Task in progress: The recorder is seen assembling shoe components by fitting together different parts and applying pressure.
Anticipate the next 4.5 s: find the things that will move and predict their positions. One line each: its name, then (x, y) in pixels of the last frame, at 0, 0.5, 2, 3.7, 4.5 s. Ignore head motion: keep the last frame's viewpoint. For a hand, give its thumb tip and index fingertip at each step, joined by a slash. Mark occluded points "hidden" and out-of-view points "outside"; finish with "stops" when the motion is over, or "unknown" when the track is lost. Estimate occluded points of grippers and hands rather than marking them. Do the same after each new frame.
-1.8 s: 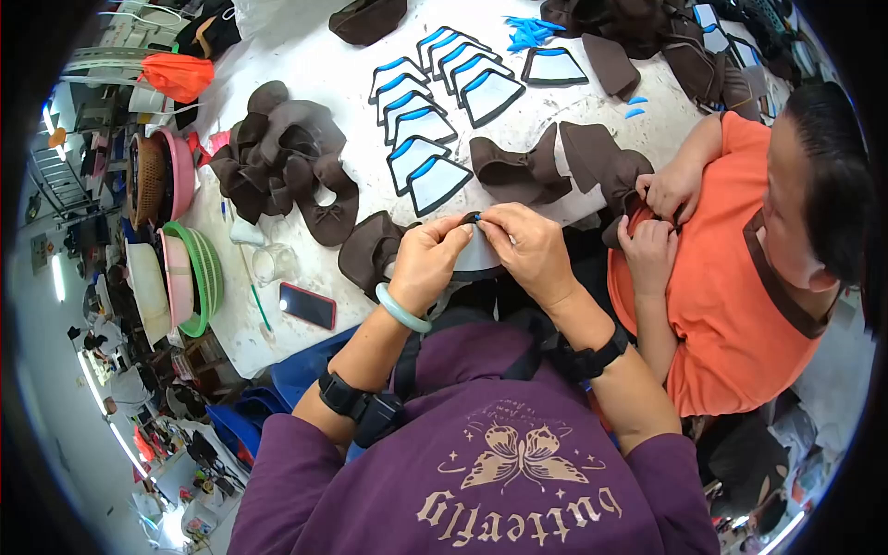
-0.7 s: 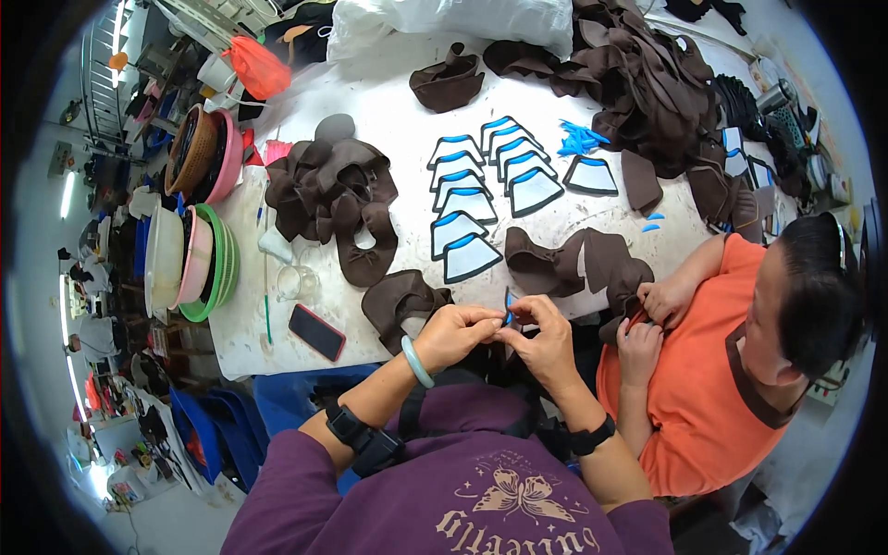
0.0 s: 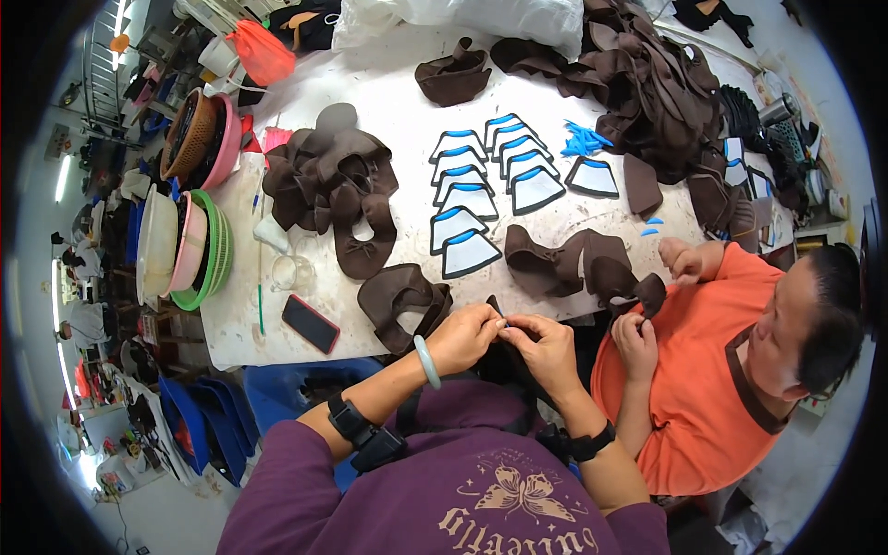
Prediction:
left hand: (501, 321)/(495, 327) (499, 332)/(492, 331) (490, 340)/(489, 342) (500, 348)/(491, 348) (505, 344)/(498, 342)
right hand: (507, 331)/(510, 317) (510, 334)/(509, 326) (507, 340)/(507, 335) (510, 348)/(511, 339) (517, 342)/(517, 335)

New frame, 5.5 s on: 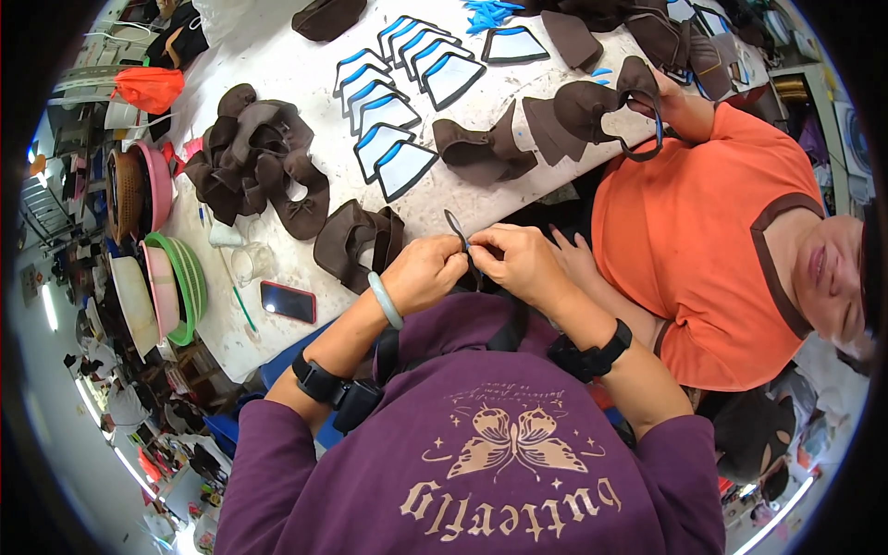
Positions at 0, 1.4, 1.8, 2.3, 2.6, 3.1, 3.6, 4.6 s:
left hand: (462, 257)/(453, 264) (456, 268)/(449, 275) (462, 263)/(462, 273) (450, 268)/(446, 275) (453, 269)/(444, 271) (455, 255)/(460, 262) (454, 263)/(455, 264) (439, 245)/(459, 248)
right hand: (479, 251)/(476, 247) (471, 263)/(466, 257) (477, 256)/(479, 254) (471, 268)/(471, 262) (468, 268)/(471, 263) (473, 253)/(474, 249) (469, 262)/(471, 256) (476, 254)/(471, 244)

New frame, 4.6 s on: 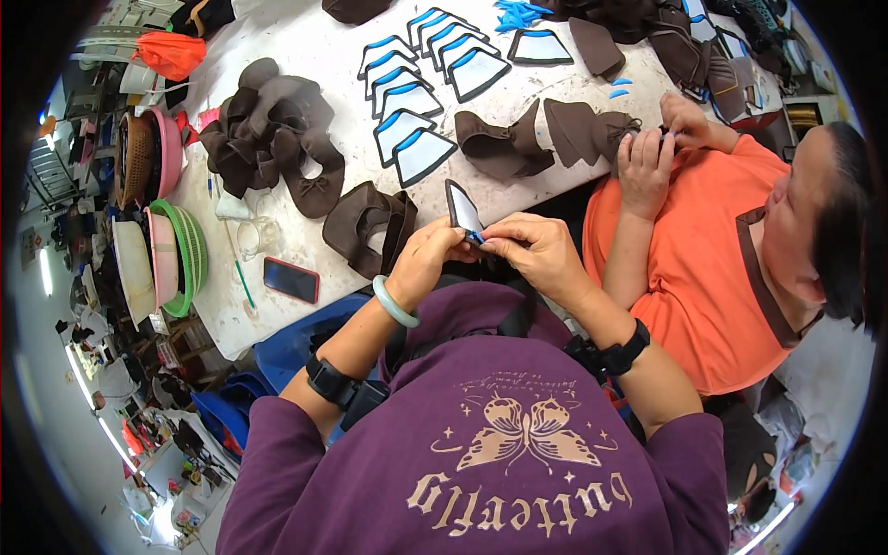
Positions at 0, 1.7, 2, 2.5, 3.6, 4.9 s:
white fabric shoe panel with dark brown border: (465, 214) (486, 205) (491, 228) (470, 237) (495, 270) (477, 314)
left hand: (455, 230)/(473, 235) (473, 239)/(478, 237) (462, 234)/(474, 222) (464, 227)/(476, 218) (492, 254)/(494, 258) (471, 304)/(475, 305)
right hand: (492, 242)/(487, 232) (485, 235)/(489, 228) (501, 223)/(497, 194) (477, 225)/(476, 191) (500, 248)/(498, 235) (475, 284)/(475, 276)

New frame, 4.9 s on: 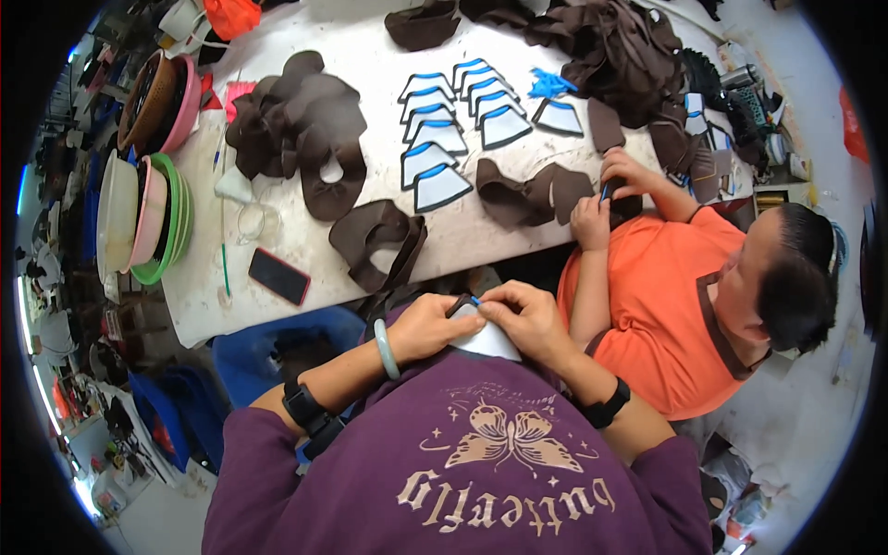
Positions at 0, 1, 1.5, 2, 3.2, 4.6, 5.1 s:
white fabric shoe panel with dark brown border: (483, 333) (467, 322) (463, 329) (450, 313) (467, 261) (461, 252) (461, 252)
small bunch of blue foam strips: hidden hidden hidden hidden (537, 109) (510, 176) (462, 180)
single blue foam strip: hidden hidden hidden hidden hidden (505, 174) (485, 207)
left hand: (479, 323)/(478, 326) (464, 304)/(469, 306) (461, 313)/(460, 311) (442, 296)/(448, 289) (462, 239)/(455, 232) (499, 183)/(500, 189) (473, 216)/(475, 220)
right hand: (488, 306)/(486, 299) (538, 308)/(538, 302) (477, 306)/(478, 296) (537, 307)/(533, 304) (539, 103)/(538, 101) (510, 175)/(505, 162) (552, 115)/(542, 111)

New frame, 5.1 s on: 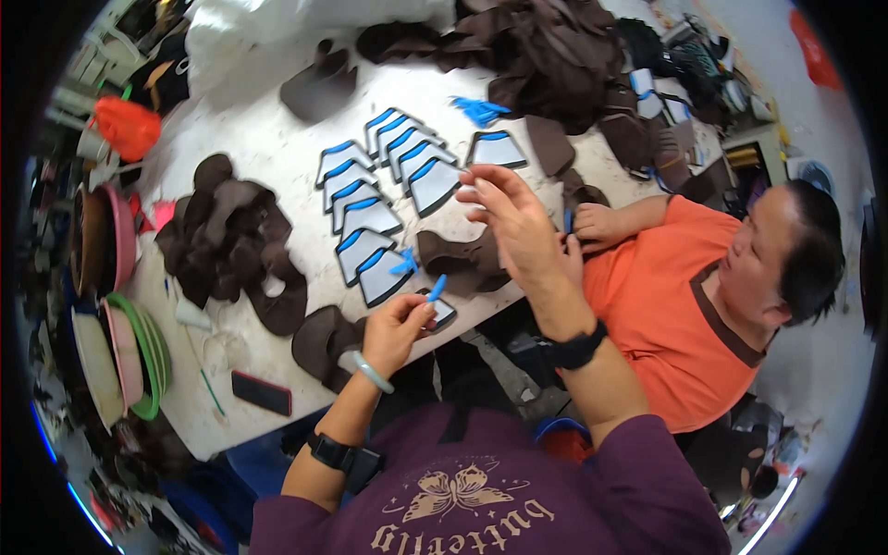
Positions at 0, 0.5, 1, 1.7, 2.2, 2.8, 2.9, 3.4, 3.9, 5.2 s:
single blue foam strip: (437, 289) (424, 308) (417, 303) stops
left hand: (426, 305)/(430, 305) (418, 319)/(413, 318) (409, 310)/(403, 314) stops
right hand: (484, 179)/(472, 172) (433, 303)/(435, 304) (427, 297)/(431, 297) (427, 296)/(434, 297) (428, 297)/(434, 294) (433, 313)/(427, 297) (433, 314)/(426, 296) (435, 318)/(426, 295) (432, 316)/(427, 295) (429, 312)/(426, 295)

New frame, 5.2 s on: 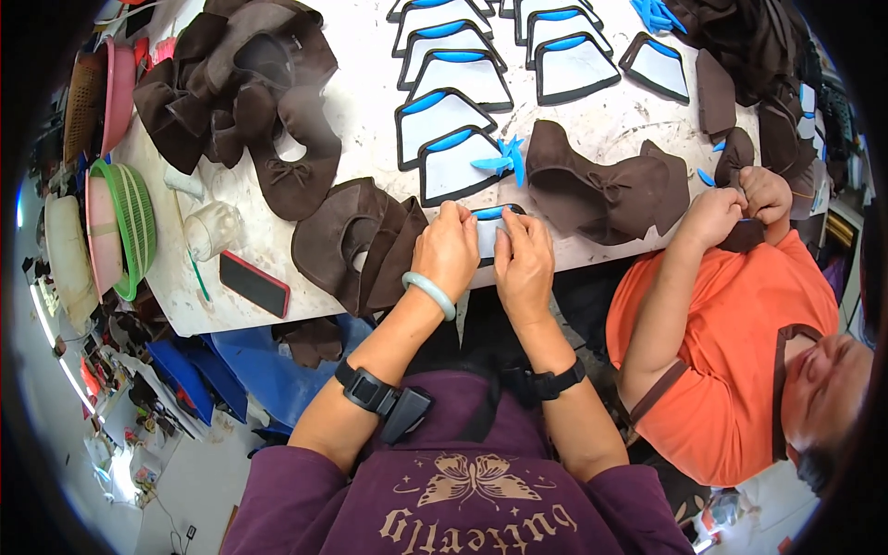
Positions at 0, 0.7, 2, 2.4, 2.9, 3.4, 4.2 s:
white fabric shoe panel with dark brown border: (488, 236) (488, 236) (488, 236) (493, 236) (504, 285) (507, 406) (527, 446)
single blue foam strip: (488, 214) (487, 213) (492, 211) (491, 208) (504, 252) (513, 332) (536, 356)
left hand: (472, 219)/(461, 218) (469, 213)/(458, 214) (461, 245)/(475, 203) (472, 210)/(466, 189) (484, 259)/(476, 249) (502, 347)/(504, 323) (537, 375)/(541, 341)
right hand: (503, 235)/(507, 211) (497, 221)/(508, 212) (511, 244)/(508, 209) (513, 236)/(511, 205) (526, 257)/(524, 245) (544, 348)/(565, 333) (564, 368)/(585, 355)

